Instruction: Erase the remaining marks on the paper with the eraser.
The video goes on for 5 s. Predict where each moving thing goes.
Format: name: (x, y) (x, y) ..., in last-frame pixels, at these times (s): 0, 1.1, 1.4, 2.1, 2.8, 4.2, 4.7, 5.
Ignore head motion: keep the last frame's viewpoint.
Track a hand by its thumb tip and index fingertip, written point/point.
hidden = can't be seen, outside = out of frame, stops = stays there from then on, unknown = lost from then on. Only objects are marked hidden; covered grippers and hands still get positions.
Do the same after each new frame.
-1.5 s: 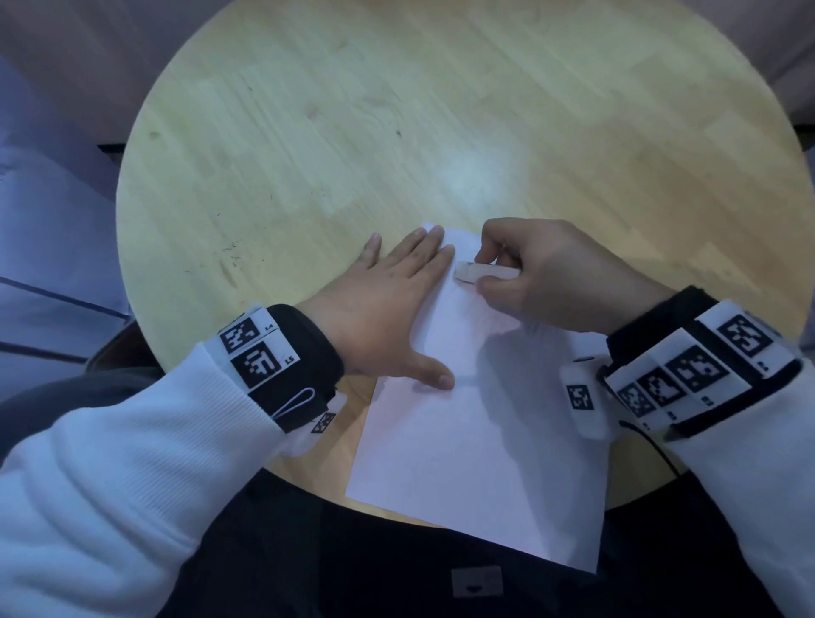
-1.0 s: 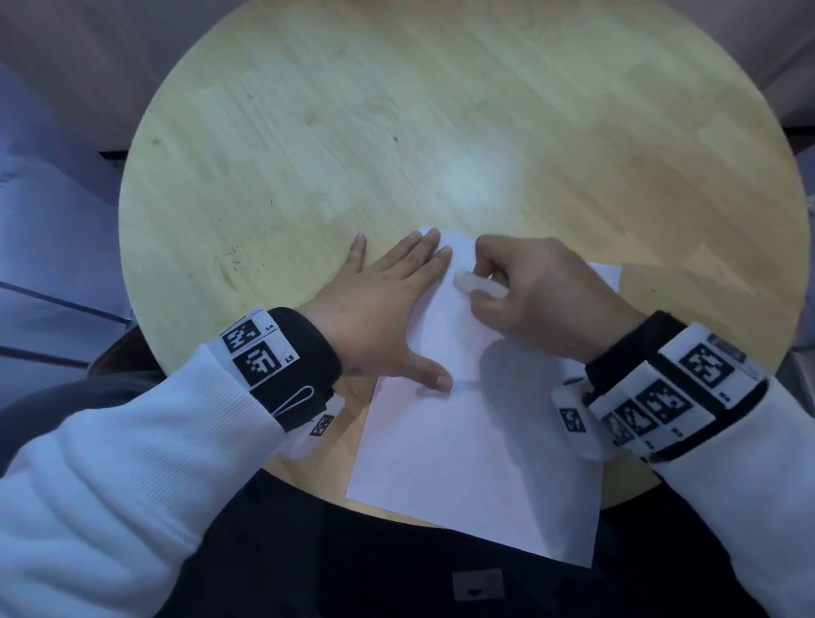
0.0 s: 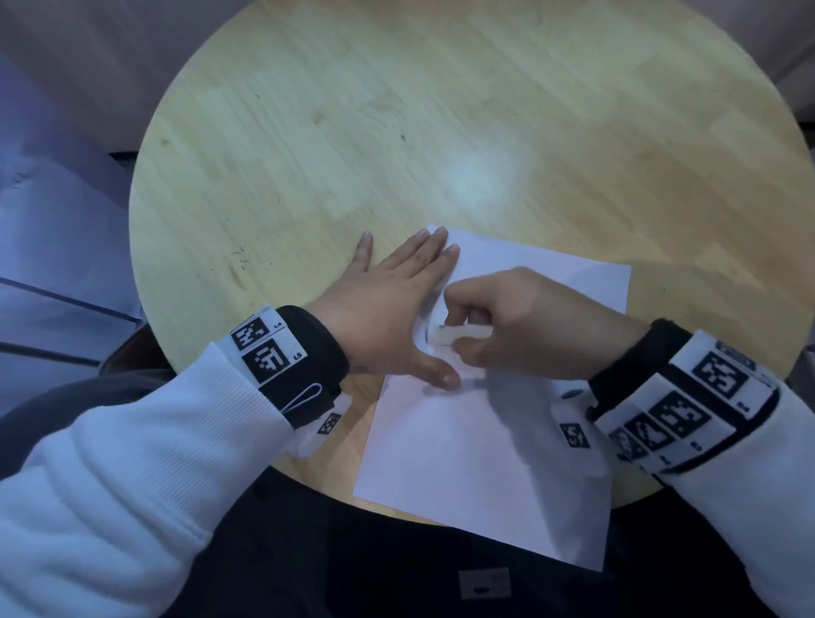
white sheet of paper: (498, 389) (525, 259) (517, 257) (518, 257) (518, 257) (469, 333) stops
small white eraser: (458, 335) (488, 272) (488, 281) (473, 288) (479, 293) (497, 250) (499, 257) (500, 258)
left hand: (462, 378)/(455, 241) (440, 359)/(438, 244) (457, 366)/(438, 244) (455, 370)/(447, 240) (454, 370)/(448, 239) (500, 356)/(489, 261) (454, 300)/(422, 217) (398, 259)/(346, 198)
right hand: (460, 346)/(473, 337) (467, 271)/(488, 272) (473, 277)/(481, 275) (469, 290)/(468, 291) (474, 294)/(486, 297) (505, 253)/(509, 249) (513, 264)/(515, 257) (519, 262)/(514, 259)

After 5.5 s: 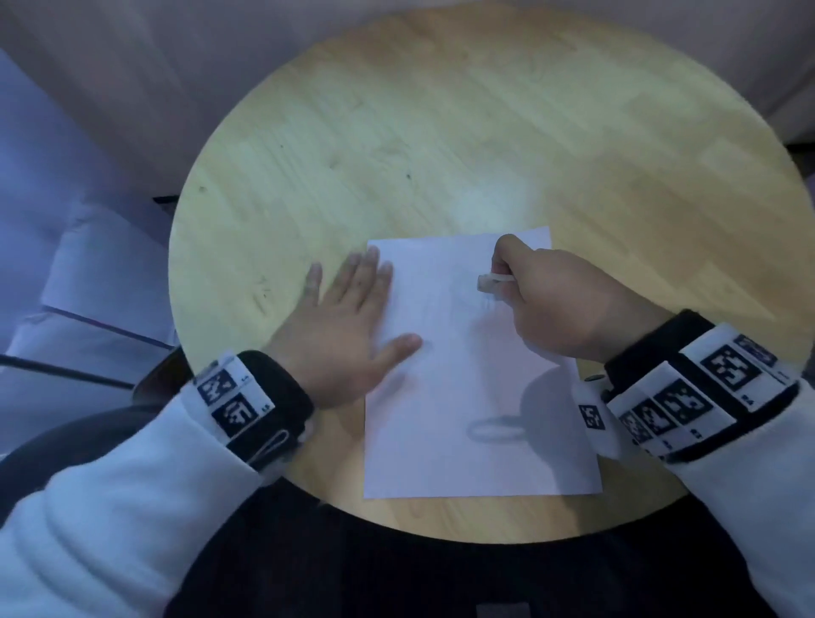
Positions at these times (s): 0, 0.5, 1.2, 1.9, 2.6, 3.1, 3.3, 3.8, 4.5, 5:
white sheet of paper: (471, 357) (462, 356) (453, 410) (458, 407) stops
small white eraser: (497, 283) (499, 286) (492, 301) (457, 340) (467, 319) (455, 339) (479, 317) (481, 317) (475, 329) (479, 339)
left hand: (417, 336)/(386, 265) (464, 420)/(453, 331) (443, 400)/(432, 287) (441, 401)/(441, 271) (445, 402)/(444, 272) (446, 402)/(443, 274) (445, 402)/(442, 273) (445, 403)/(442, 272) (446, 402)/(443, 272) (445, 402)/(456, 280)
right hand: (519, 285)/(509, 282) (525, 290)/(515, 285) (472, 290)/(487, 300) (452, 341)/(460, 335) (461, 319)/(468, 316) (447, 344)/(456, 340) (466, 318)/(483, 317) (469, 316)/(492, 314) (468, 335)/(485, 329) (474, 338)/(493, 335)

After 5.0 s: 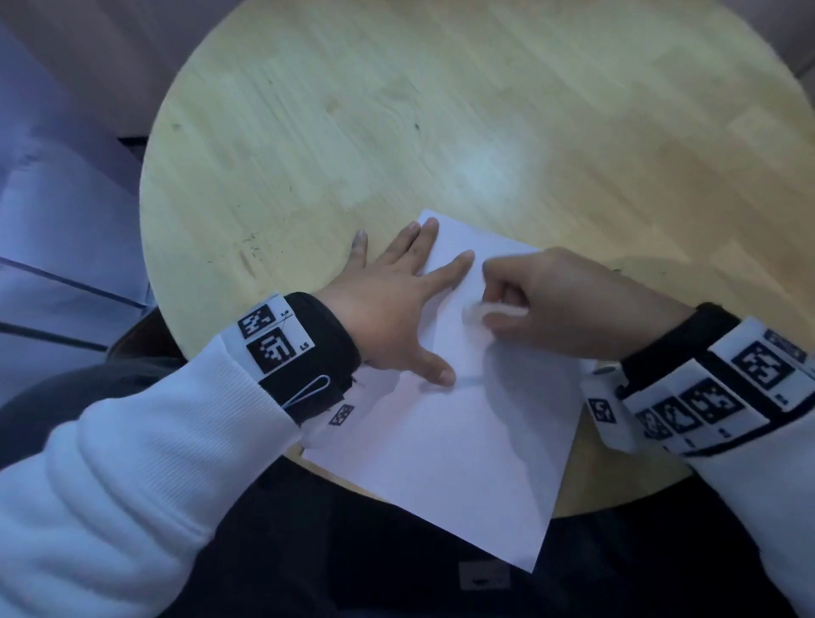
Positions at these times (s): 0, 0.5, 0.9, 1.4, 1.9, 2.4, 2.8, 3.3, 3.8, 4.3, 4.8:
white sheet of paper: (467, 377) (467, 379) (468, 376) (467, 379) (434, 379) stops
small white eraser: (493, 312) (480, 341) (489, 331) (479, 314) (516, 275) (481, 296) (496, 266) (496, 272) (497, 288) (491, 336) (496, 282)
left hand: (452, 377)/(469, 247) (453, 377)/(467, 246) (454, 376)/(466, 246) (455, 377)/(467, 246) (466, 361)/(462, 242) (476, 373)/(457, 232) (476, 374)/(462, 233) (475, 375)/(470, 236) (473, 377)/(477, 242) (472, 385)/(483, 250) (472, 383)/(472, 241)
right hand: (487, 311)/(509, 309) (478, 342)/(497, 338) (488, 328)/(508, 328) (474, 319)/(496, 313) (496, 268)/(517, 269) (475, 294)/(484, 290) (489, 267)/(500, 269) (491, 274)/(503, 277) (492, 286)/(507, 290) (492, 335)/(509, 335) (487, 279)/(512, 284)

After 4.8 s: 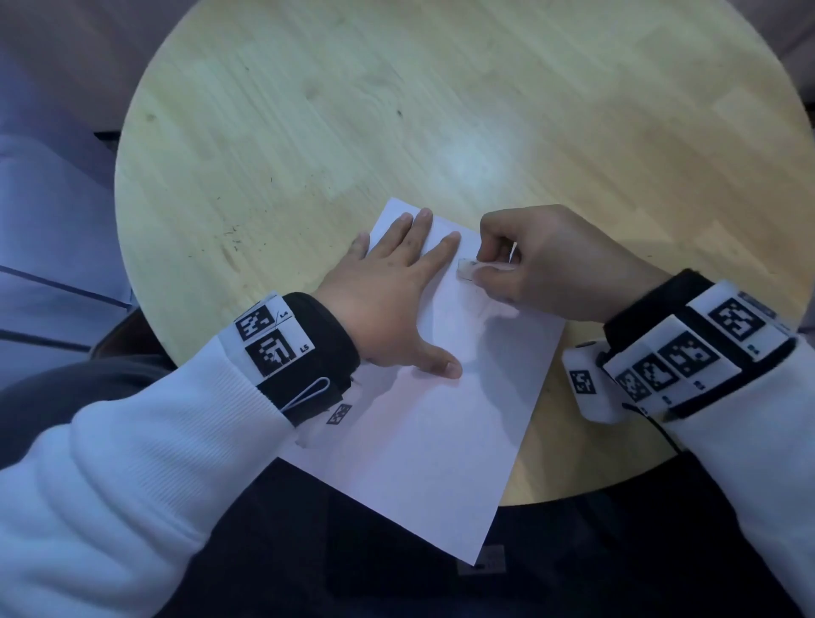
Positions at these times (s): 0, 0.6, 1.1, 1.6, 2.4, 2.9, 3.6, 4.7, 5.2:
white sheet of paper: (419, 367) (418, 368) (419, 368) (418, 370) (404, 358) (402, 360) (403, 359) (402, 361) (411, 346)
small white eraser: (481, 269) (466, 279) (457, 317) (461, 322) (489, 268) (470, 286) (479, 283) (471, 324) (487, 262)
left hand: (460, 371)/(457, 229) (459, 370)/(453, 227) (459, 371)/(454, 229) (459, 372)/(454, 228) (462, 367)/(462, 233) (461, 366)/(462, 232) (462, 367)/(459, 232) (460, 375)/(464, 233) (453, 357)/(446, 247)
right hand: (473, 266)/(497, 270) (466, 283)/(478, 283) (461, 314)/(480, 314) (459, 320)/(482, 319) (481, 270)/(493, 267) (473, 290)/(483, 289) (475, 287)/(492, 284) (473, 324)/(483, 320) (482, 253)/(466, 242)

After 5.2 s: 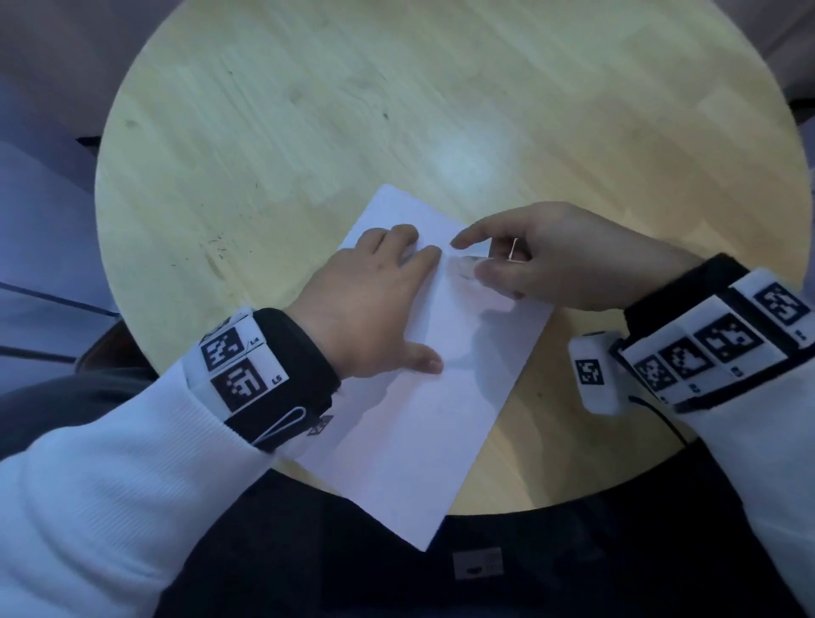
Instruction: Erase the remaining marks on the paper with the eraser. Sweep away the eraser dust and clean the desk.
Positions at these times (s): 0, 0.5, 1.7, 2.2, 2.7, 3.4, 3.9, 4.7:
white sheet of paper: (401, 353) (362, 321) (362, 324) (363, 323) (407, 316) (463, 324) (474, 321) (474, 321)
small white eraser: (476, 266) (479, 277) (463, 315) (469, 307) (494, 233) (489, 270) (492, 267) (494, 261)
left hand: (444, 363)/(434, 251) (448, 383)/(445, 244) (446, 385)/(452, 242) (448, 383)/(452, 240) (401, 329)/(376, 219) (490, 374)/(471, 274) (476, 359)/(445, 266) (448, 362)/(418, 269)
right hand: (471, 257)/(455, 247) (463, 273)/(463, 261) (470, 315)/(466, 315) (475, 306)/(477, 310) (477, 226)/(494, 235) (473, 267)/(492, 276) (474, 262)/(494, 269) (481, 259)/(501, 265)

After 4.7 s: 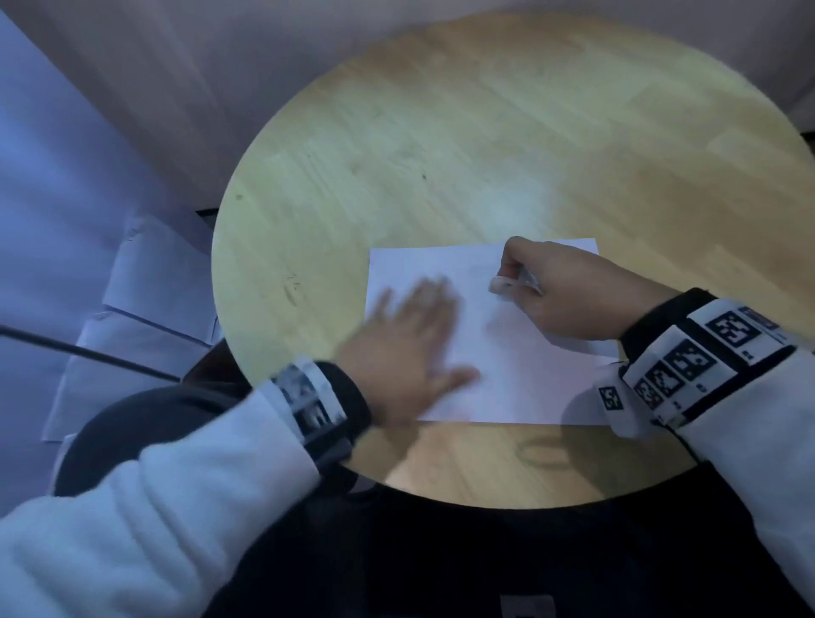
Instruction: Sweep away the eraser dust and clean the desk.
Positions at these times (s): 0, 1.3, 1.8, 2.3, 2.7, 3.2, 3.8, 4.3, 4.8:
white sheet of paper: (490, 329) (490, 329) (490, 329) (490, 329) (485, 321) (539, 306) (531, 265) (512, 261) (491, 284)
small white eraser: (511, 284) (514, 286) (510, 284) (510, 283) (510, 283) (559, 256) (574, 258) (556, 269) (547, 278)
left hand: (470, 365)/(448, 294) (370, 296)/(321, 261) (393, 288)/(352, 237) (463, 333)/(447, 265) (445, 309)/(416, 248) (477, 336)/(502, 292) (459, 277)/(475, 234) (419, 303)/(380, 257) (446, 317)/(408, 266)
right hand: (498, 282)/(517, 287) (500, 281)/(520, 287) (502, 281)/(519, 284) (498, 277)/(519, 284) (508, 278)/(519, 282) (570, 249)/(571, 254) (579, 251)/(588, 254) (578, 265)/(574, 266) (558, 271)/(558, 278)

